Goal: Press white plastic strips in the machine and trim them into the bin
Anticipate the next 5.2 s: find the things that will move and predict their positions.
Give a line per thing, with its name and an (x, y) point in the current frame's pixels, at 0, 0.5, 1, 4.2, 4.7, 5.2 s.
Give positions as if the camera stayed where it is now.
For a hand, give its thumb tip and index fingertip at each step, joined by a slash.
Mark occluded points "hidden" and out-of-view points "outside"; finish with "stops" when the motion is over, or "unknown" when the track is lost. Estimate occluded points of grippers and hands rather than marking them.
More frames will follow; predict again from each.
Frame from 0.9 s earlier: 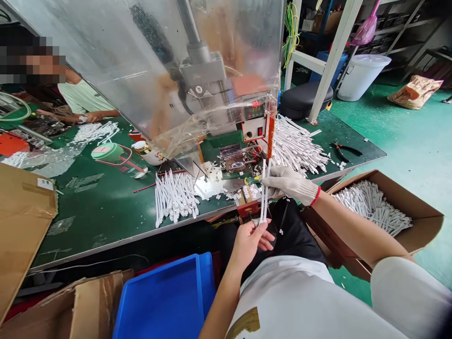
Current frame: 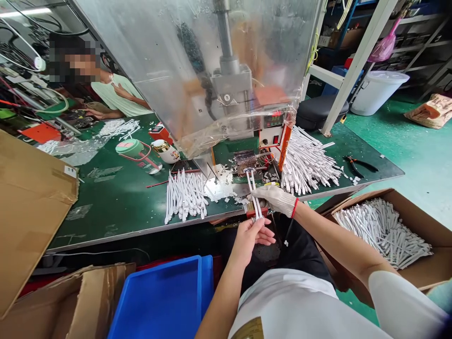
black and orange cutting pliers: (358, 166) (358, 166) (358, 166) hidden hidden (258, 204)
left hand: (265, 217)/(270, 224) (264, 212)/(271, 226) (264, 211)/(272, 226) (175, 187)/(175, 191) (173, 181)/(173, 183) (165, 192)/(163, 187)

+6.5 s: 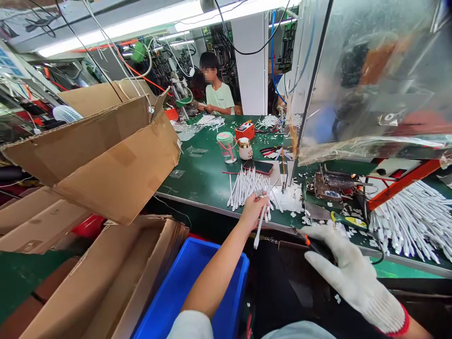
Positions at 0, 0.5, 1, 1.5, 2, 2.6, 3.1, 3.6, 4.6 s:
black and orange cutting pliers: (313, 245) (290, 255) (289, 257) (290, 238) (271, 221) (286, 213) (282, 240) stops
single white plastic strip: hidden hidden hidden (232, 189) (230, 245) (239, 241) (232, 214) (228, 197) (228, 197)
left hand: (269, 198)/(268, 196) (247, 173)/(243, 173) (249, 159)/(245, 160) (241, 172)/(236, 173) (252, 218)/(248, 218) (258, 207)/(254, 209) (234, 180)/(231, 175) unknown
right hand: (309, 250)/(305, 233) (296, 268)/(289, 249) (294, 268)/(287, 250) (292, 246)/(285, 232) (271, 224)/(270, 210) (283, 220)/(284, 207) (282, 248)/(281, 235) (283, 246)/(281, 232) (286, 245)/(287, 229)

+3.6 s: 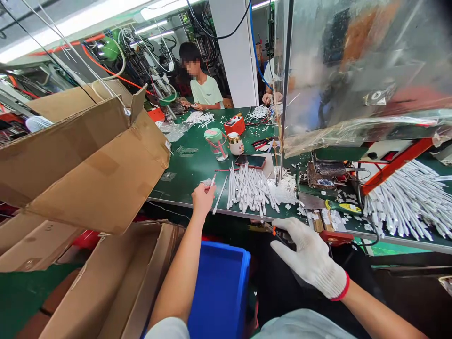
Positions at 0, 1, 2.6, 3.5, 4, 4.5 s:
black and orange cutting pliers: (278, 233) (276, 235) (283, 274) (317, 289) (307, 287) hidden
bundle of white plastic strips: (250, 188) (250, 188) (250, 188) (232, 171) (219, 158) (221, 182)
right hand: (276, 242)/(274, 228) (279, 240)/(279, 224) (288, 284)/(282, 265) (322, 301)/(314, 280) (312, 300)/(303, 280) unknown

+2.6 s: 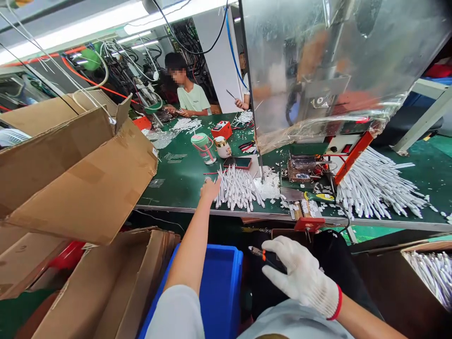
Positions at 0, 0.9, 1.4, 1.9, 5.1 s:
black and orange cutting pliers: (266, 256) (290, 264) (291, 262) hidden outside
bundle of white plastic strips: (237, 187) (219, 171) (206, 159) (211, 180) hidden
right hand: (270, 264)/(264, 248) (301, 277)/(294, 260) (294, 277)/(286, 262) unknown

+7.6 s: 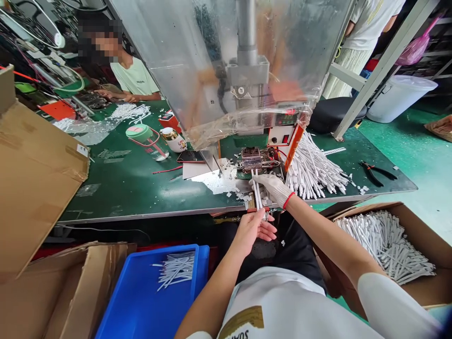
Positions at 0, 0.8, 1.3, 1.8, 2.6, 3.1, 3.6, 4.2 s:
pair of white plastic strips: (257, 192) (257, 194) (260, 203) (231, 249) (181, 185) stops
pair of white plastic strips: hidden hidden hidden hidden hidden hidden (325, 149) (281, 195)
left hand: (266, 206)/(274, 221) (264, 207)/(274, 221) (266, 225)/(271, 236) (223, 268)/(225, 285) (180, 197)/(168, 206) (217, 233)/(213, 231) (268, 245)/(268, 249) (282, 225)/(285, 229)

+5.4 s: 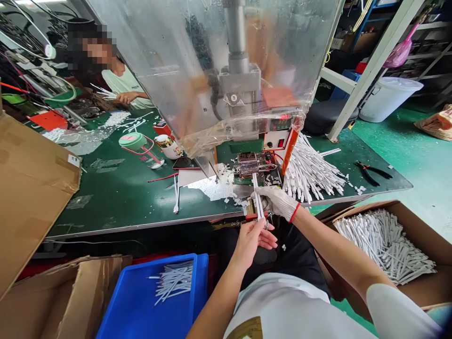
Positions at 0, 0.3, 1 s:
right hand: (255, 189)/(253, 195) (255, 186)/(252, 190) (252, 177)/(251, 181)

